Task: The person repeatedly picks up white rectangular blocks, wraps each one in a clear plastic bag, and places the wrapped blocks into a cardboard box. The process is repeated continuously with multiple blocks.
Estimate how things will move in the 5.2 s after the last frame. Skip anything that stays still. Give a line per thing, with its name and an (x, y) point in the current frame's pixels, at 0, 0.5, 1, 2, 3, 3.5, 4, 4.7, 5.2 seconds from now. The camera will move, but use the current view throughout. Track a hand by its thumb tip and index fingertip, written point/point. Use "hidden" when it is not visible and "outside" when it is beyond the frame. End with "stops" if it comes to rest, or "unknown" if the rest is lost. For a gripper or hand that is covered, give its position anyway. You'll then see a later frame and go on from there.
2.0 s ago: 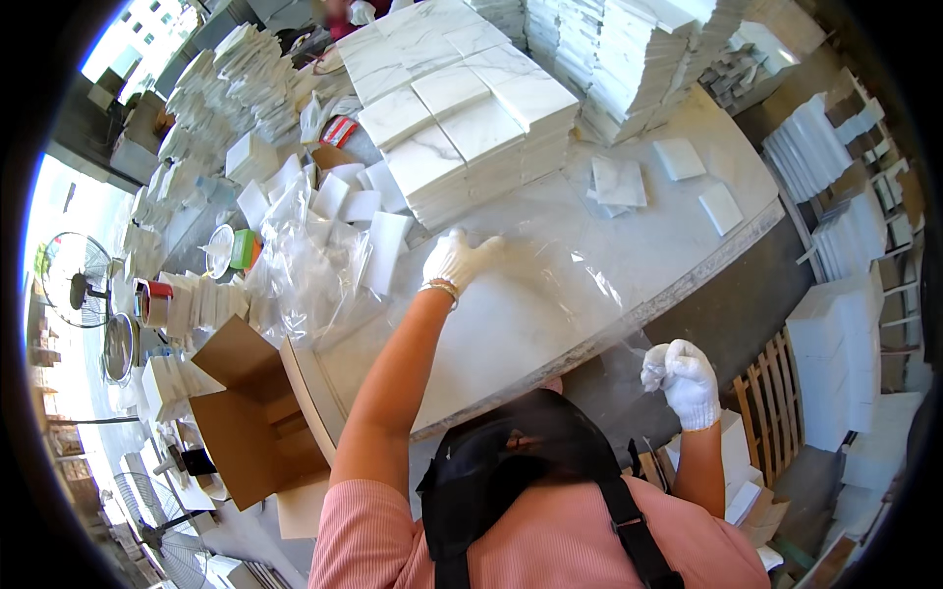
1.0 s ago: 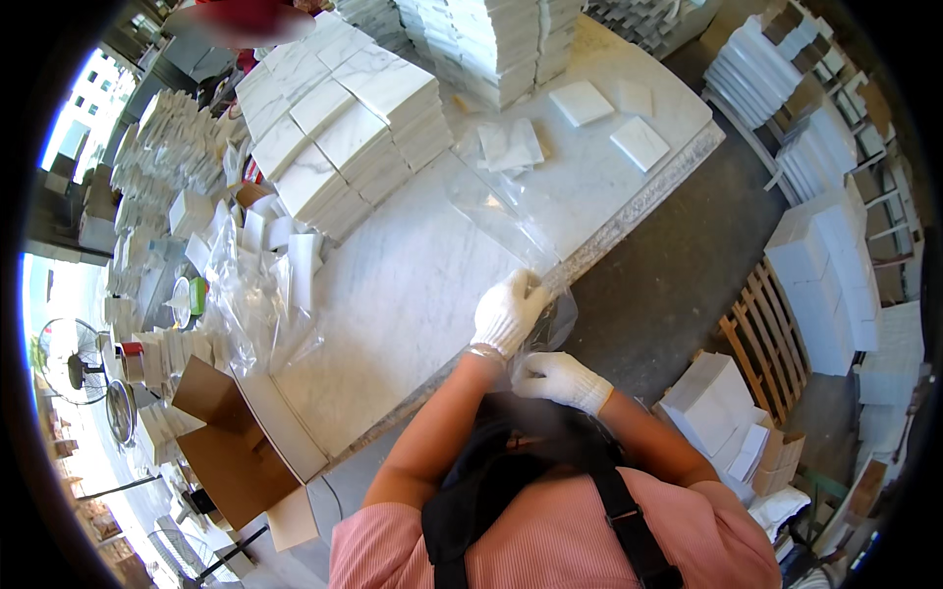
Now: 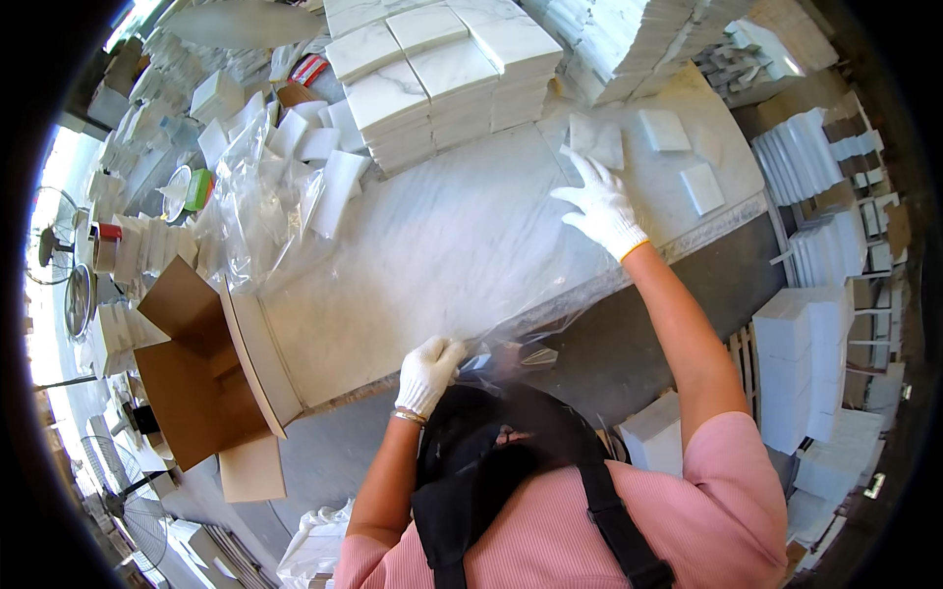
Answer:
clear plastic wrapping strip: (523, 294) (540, 290) (535, 287) (467, 331) (422, 316) stops
left hand: (460, 345)/(458, 356) (455, 354)/(451, 358) (454, 355)/(448, 357) (480, 365)/(473, 347) (431, 377)/(425, 369) (469, 361)/(470, 362) (469, 364)/(440, 356) (452, 374)/(425, 371) (423, 389)/(434, 397)
right hand: (569, 220)/(553, 185) (608, 229)/(611, 185) (600, 209)/(607, 201) (427, 320)/(435, 281) (395, 277)/(400, 247) stops

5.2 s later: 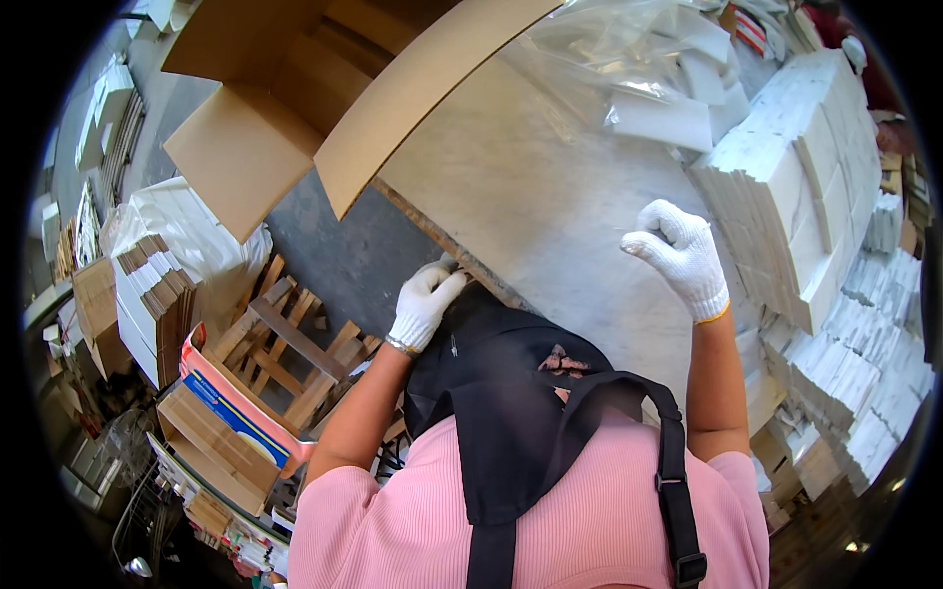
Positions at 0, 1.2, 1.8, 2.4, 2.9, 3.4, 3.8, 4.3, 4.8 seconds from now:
clear plastic wrapping strip: (578, 283) (647, 252) (619, 232) (622, 210) (618, 222) (639, 249) (646, 262) (624, 248) (619, 228)
left hand: (460, 279)/(454, 289) (662, 220)/(659, 202) (635, 165)/(633, 147) (585, 238)/(588, 179) (606, 213)/(598, 184) (644, 251)/(645, 230) (661, 230)/(651, 221) (646, 182)/(630, 182) (649, 164)/(643, 153)
right hand: (620, 241)/(646, 238) (654, 256)/(648, 243) (627, 214)/(638, 212) (659, 220)/(692, 170) (643, 221)/(644, 215) (654, 255)/(650, 232) (659, 268)/(666, 231) (683, 240)/(677, 249) (690, 219)/(698, 228)

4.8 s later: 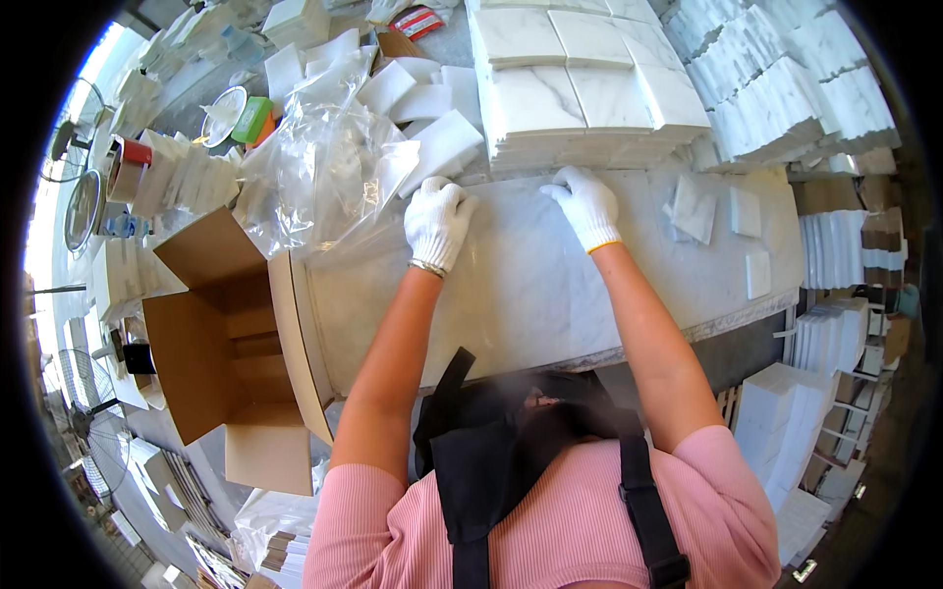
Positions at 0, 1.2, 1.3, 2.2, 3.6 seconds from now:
clear plastic wrapping strip: (511, 258) (540, 257) (539, 248) (533, 236) (510, 234)
white marble square tile: hidden hidden hidden outside (518, 284)
left hand: (474, 202)/(463, 201) (480, 214)/(466, 213) (480, 214)/(466, 213) (485, 226)/(472, 219) (478, 202)/(466, 203)
right hand: (545, 187)/(559, 183) outside outside outside (528, 317)/(504, 247)

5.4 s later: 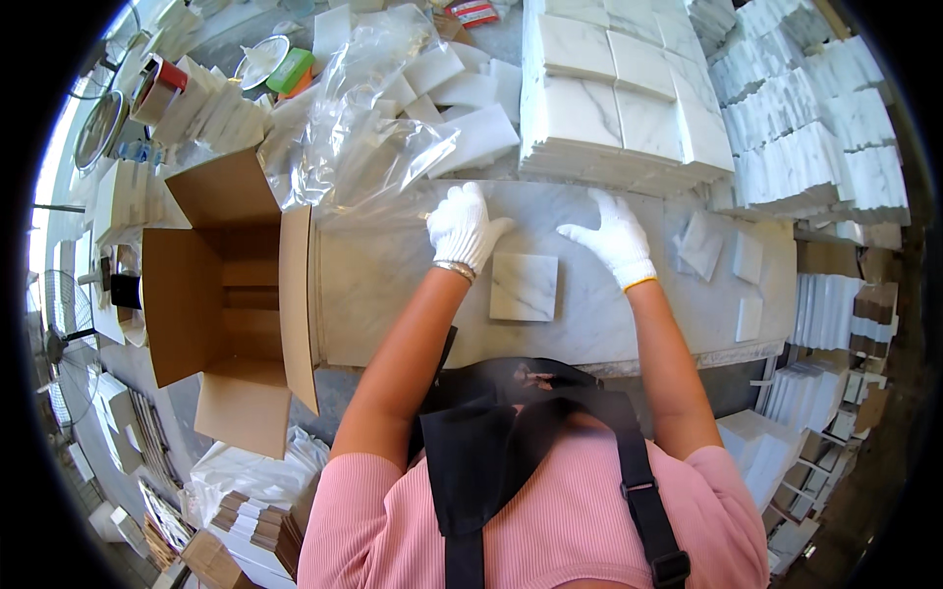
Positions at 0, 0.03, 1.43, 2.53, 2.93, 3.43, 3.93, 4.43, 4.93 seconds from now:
clear plastic wrapping strip: (530, 236) (531, 234) (524, 250) (518, 287) (510, 297) (524, 299) (525, 300) (534, 331) (534, 326)
left hand: (505, 219)/(466, 198) (509, 217)/(471, 198) (519, 226)/(509, 219) (481, 315)/(493, 314) (490, 297)/(487, 279) (506, 319)/(516, 281) (511, 326)/(521, 293) (508, 355)/(523, 323) (508, 352)/(525, 319)
right hand: (562, 233)/(590, 189) (562, 232)/(590, 190) (544, 274)/(554, 190) (530, 256)/(528, 223) (488, 326)/(481, 289) (521, 357)/(508, 344) (631, 36)/(627, 20) outside outside

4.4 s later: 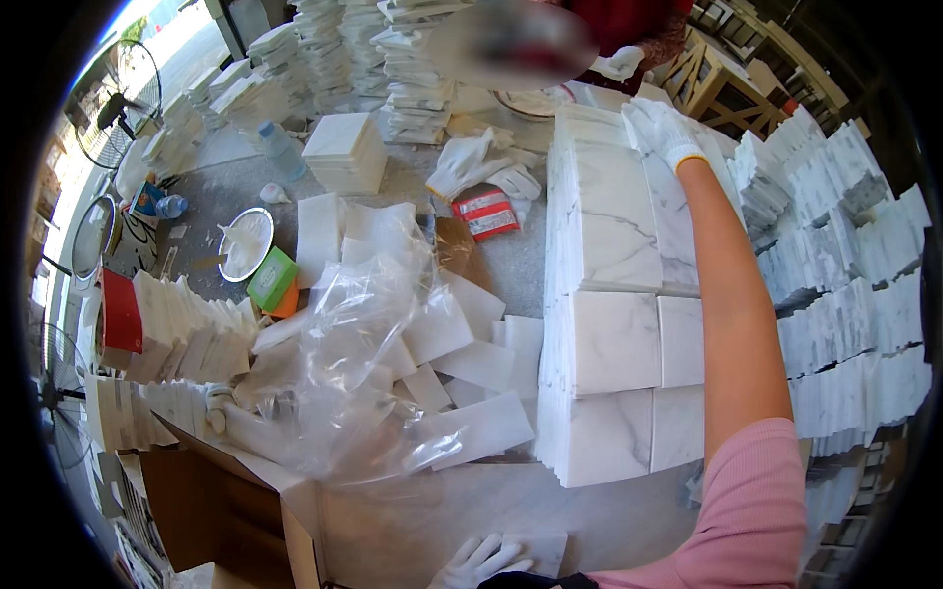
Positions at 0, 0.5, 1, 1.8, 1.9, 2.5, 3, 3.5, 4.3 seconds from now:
clear plastic wrapping strip: (538, 557) (538, 555) (539, 554) (518, 561) (514, 562) (517, 559) (526, 573) (526, 573) outside
white marble square tile: (645, 125) (647, 120) (660, 127) (529, 568) (528, 559) (523, 564) (530, 581) stops
left hand: (510, 581)/(527, 557) (510, 582)/(529, 557) (507, 572)/(529, 551) (498, 578)/(508, 563) (493, 578)/(499, 565) (500, 558)/(495, 525) outside outside/(499, 567) outside/(491, 588)
right hand: (623, 109)/(629, 102) (620, 100)/(634, 102) (670, 130)/(664, 98) (534, 539)/(527, 508) (532, 535)/(527, 496) (536, 558)/(509, 516) (573, 581)/(589, 562) outside/(538, 559) outside

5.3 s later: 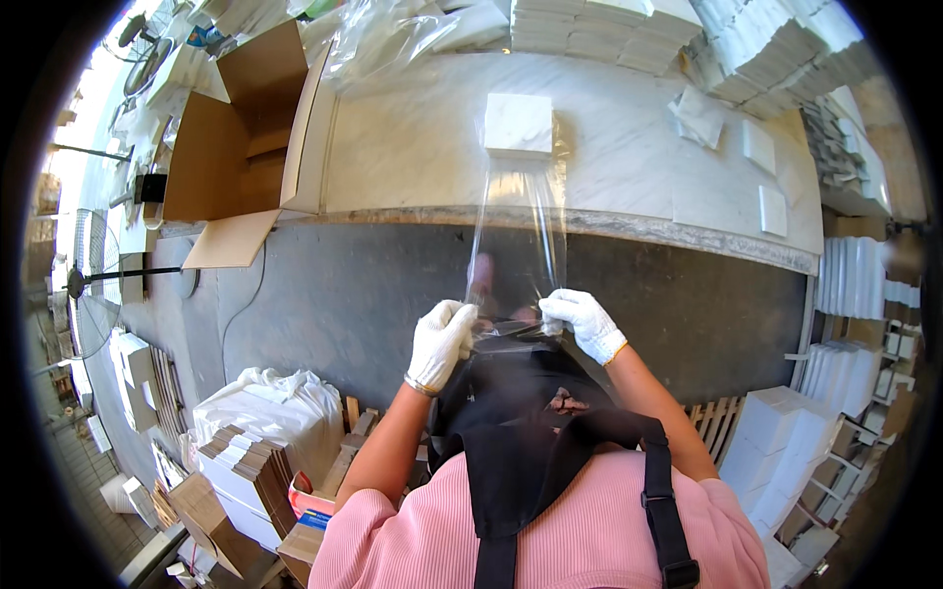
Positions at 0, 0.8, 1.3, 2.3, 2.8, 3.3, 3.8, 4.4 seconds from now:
clear plastic wrapping strip: (516, 243) (514, 100) (517, 90) (507, 114) (523, 104) (525, 95) (520, 98) (528, 111)
white marble square tile: (698, 115) (698, 115) (698, 115) (696, 127) (701, 121) (530, 169) (523, 172) (498, 181)
left hand: (471, 306)/(473, 319) (449, 74)/(472, 79) (481, 92)/(490, 97) (470, 102)/(477, 113) (485, 94)/(492, 105) (492, 91)/(499, 99) (493, 92)/(499, 101) (470, 101)/(478, 112)
right hand: (545, 303)/(544, 315) (584, 94)/(572, 118) (538, 107)/(554, 79) (685, 156)/(696, 108) (710, 124)/(706, 102) (523, 150)/(509, 130) (521, 187)/(499, 125) (732, 145)/(754, 140)

